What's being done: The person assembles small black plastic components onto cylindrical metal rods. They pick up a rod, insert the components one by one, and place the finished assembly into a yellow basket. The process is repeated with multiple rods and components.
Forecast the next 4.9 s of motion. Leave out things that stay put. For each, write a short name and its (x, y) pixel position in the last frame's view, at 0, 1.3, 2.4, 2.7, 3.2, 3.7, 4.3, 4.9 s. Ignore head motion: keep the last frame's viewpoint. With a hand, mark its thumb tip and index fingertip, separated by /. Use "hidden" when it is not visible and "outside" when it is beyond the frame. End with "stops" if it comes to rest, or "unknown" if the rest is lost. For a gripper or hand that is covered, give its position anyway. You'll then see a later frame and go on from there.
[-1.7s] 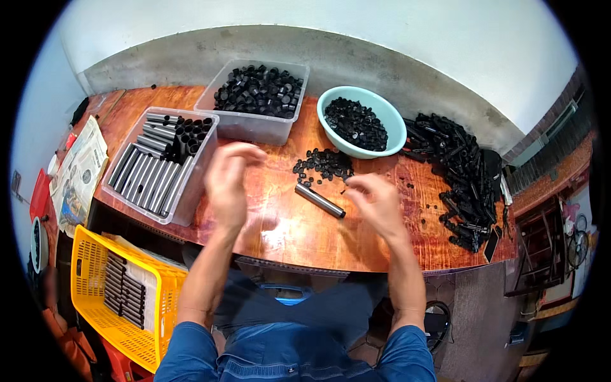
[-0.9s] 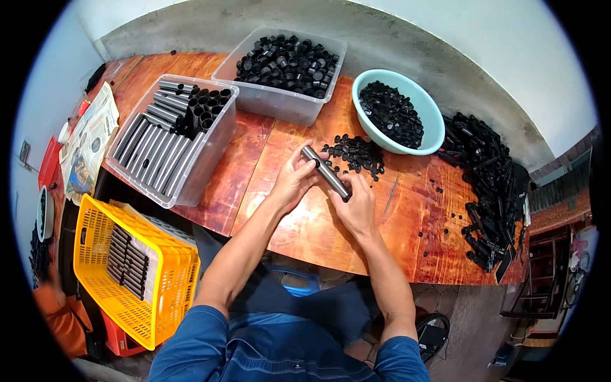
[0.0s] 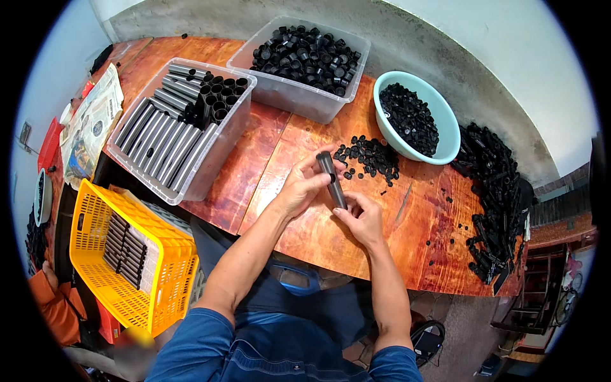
metal tube with side hole and black end: (331, 180) (310, 168) (312, 167) (313, 168) (319, 176) (333, 186) stops
left hand: (329, 174)/(333, 148) (303, 146)/(309, 133) (305, 145)/(312, 135) (306, 146)/(314, 137) (318, 155)/(328, 144) (336, 168)/(346, 157) (338, 170)/(346, 158) (340, 172)/(348, 159)
right hand: (336, 212)/(341, 195) (358, 183)/(359, 180) (343, 188)/(360, 191) (341, 190)/(354, 184) (344, 190)/(351, 181) (343, 185)/(351, 172) (344, 185)/(352, 175) (346, 183)/(351, 178)

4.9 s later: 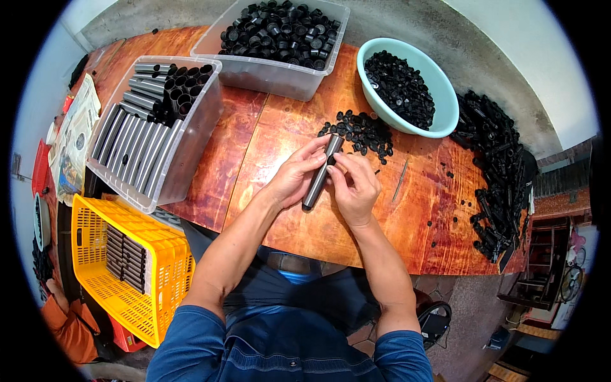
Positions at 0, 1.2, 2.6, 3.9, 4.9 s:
metal tube with side hole and black end: (322, 172) (308, 169) (319, 181) (303, 186) (300, 187)
left hand: (324, 153)/(333, 137) (311, 143)/(323, 140) (333, 169)/(340, 148) (312, 191)/(319, 173) (300, 197)/(304, 177)
right hand: (332, 165)/(337, 159) (334, 163)/(343, 144) (331, 162)/(336, 144) (323, 184)/(325, 178) (308, 143)/(315, 140)

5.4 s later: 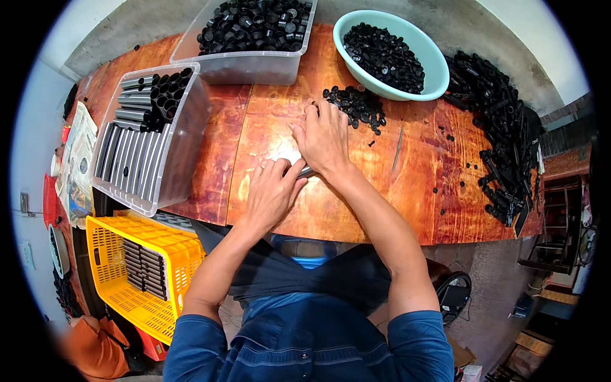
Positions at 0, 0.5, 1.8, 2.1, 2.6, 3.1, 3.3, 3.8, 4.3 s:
left hand: (304, 181)/(303, 161) (302, 188)/(303, 167) (306, 177)/(296, 157) (309, 176)/(300, 151) (306, 182)/(300, 153) (307, 180)/(302, 148) (306, 182)/(300, 151) (302, 178)/(300, 150) (297, 175)/(297, 154)

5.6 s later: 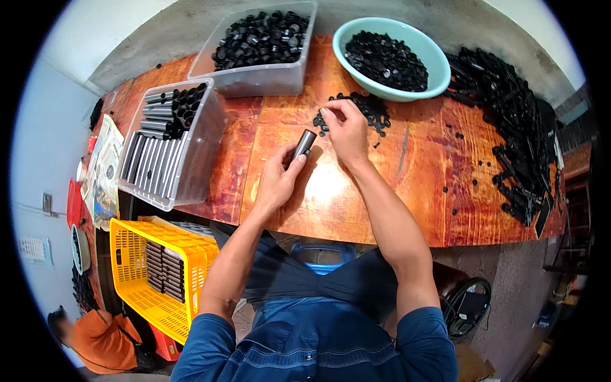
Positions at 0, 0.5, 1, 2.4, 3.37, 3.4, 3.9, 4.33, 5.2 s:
metal tube with side hole and black end: (295, 159) (294, 162) (290, 163) (294, 175) (295, 181) (295, 181) (296, 181) (294, 179) (303, 172)
left hand: (302, 156)/(300, 146) (293, 149)/(298, 144) (294, 150)/(297, 149) (291, 149)/(311, 159) (293, 154)/(309, 166) (293, 154)/(308, 166) (295, 155)/(309, 168) (300, 157)/(307, 167) (312, 179)/(310, 159)
right hand: (325, 110)/(326, 109) (300, 145)/(306, 138) (299, 150)/(301, 146) (298, 141)/(299, 136) (297, 148)/(296, 142) (297, 148)/(296, 142) (297, 150)/(296, 143) (301, 151)/(299, 142) (329, 168)/(325, 157)

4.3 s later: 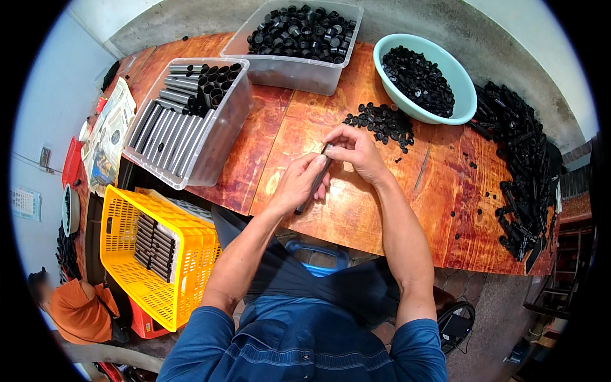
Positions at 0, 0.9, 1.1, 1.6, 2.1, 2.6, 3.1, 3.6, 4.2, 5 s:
metal tube with side hole and black end: (313, 179) (321, 173) (323, 172) (327, 181) (323, 185) (326, 190) (327, 184) hidden hidden (328, 168)
left hand: (324, 157)/(327, 168) (330, 182)/(332, 162) (321, 183)/(323, 162) (324, 193)/(325, 175) (325, 197)/(326, 176) (324, 200)/(328, 173) (336, 191)/(330, 155) (335, 191)/(335, 157) (338, 185)/(339, 152) (334, 174)/(330, 159)
right hand: (327, 152)/(325, 143) (348, 174)/(347, 162) (350, 174)/(348, 161) (334, 135)/(342, 138) (324, 142)/(339, 138) (324, 148)/(338, 143) (330, 143)/(342, 139) (332, 146)/(340, 141) (336, 143)/(343, 136) (358, 129)/(359, 130)

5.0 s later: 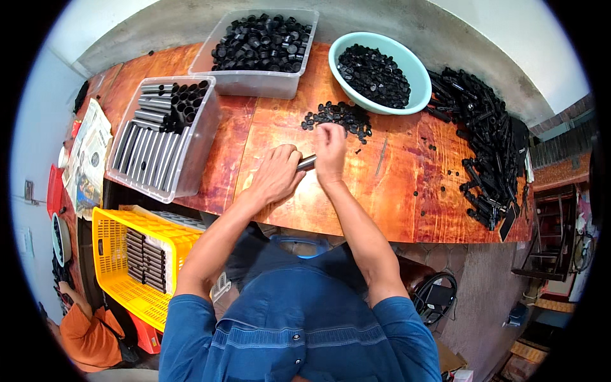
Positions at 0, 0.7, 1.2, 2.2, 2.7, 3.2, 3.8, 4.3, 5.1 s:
metal tube with side hole and black end: (295, 167) (271, 170) (273, 169) (286, 176) (283, 179) (285, 181) (292, 185) (294, 185) (289, 192)
small black oval plastic insert: hidden hidden hidden hidden (337, 167) (336, 168) (297, 171) (296, 173) hidden
left hand: (302, 172)/(297, 158) (260, 154)/(277, 151) (264, 155)/(281, 151) (276, 164)/(292, 157) (273, 165)/(288, 159) (276, 166)/(292, 160) (288, 173)/(300, 170) (289, 174)/(302, 168) (294, 172)/(303, 183)
right hand: (318, 130)/(320, 129) (301, 157)/(309, 154) (321, 129)/(326, 125) (327, 167)/(326, 165) (348, 163)/(347, 154) (338, 173)/(340, 164) (299, 178)/(300, 167) (299, 177)/(300, 174) (312, 178)/(308, 168)

